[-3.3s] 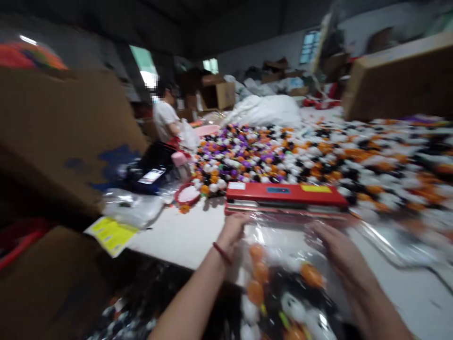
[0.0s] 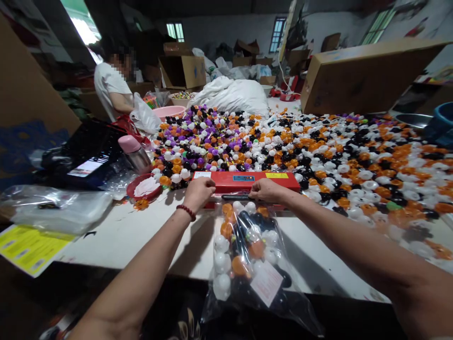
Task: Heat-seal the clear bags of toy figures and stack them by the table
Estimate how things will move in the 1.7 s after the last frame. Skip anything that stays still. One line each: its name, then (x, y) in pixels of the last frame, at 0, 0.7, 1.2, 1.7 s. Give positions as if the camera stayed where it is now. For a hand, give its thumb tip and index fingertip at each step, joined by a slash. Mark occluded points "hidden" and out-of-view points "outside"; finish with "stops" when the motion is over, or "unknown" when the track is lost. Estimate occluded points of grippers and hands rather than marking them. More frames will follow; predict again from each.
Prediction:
left hand: (214, 189)/(216, 187) (233, 194)/(234, 197) (235, 187)/(233, 190) (219, 126)/(212, 130)

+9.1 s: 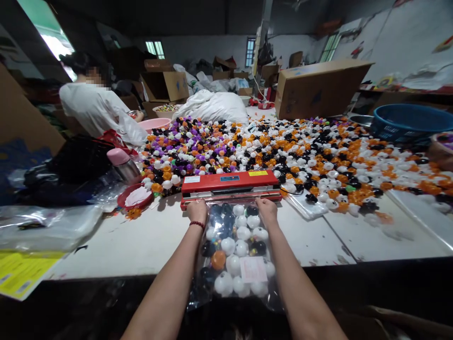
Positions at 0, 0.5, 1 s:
clear bag of toy figures: (235, 251) (237, 248) (235, 239)
right hand: (256, 198)/(256, 205) (258, 200)/(258, 204) (244, 187)/(246, 188)

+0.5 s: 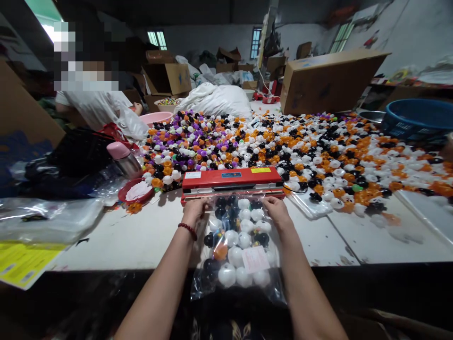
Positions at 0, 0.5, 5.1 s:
clear bag of toy figures: (237, 246) (235, 237) (96, 240)
right hand: (259, 197)/(259, 202) (245, 185)/(247, 186) outside/(196, 322)

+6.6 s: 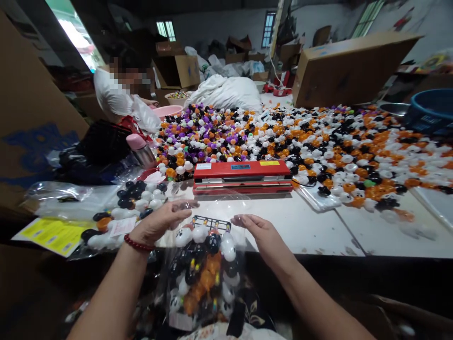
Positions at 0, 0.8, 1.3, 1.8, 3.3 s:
clear bag of toy figures: (204, 269) (244, 239) (244, 232) (246, 221) (244, 222)
right hand: (243, 215)/(236, 219) (267, 187)/(270, 195) (269, 184)/(269, 191) (270, 185)/(271, 191) (251, 182)/(254, 184)

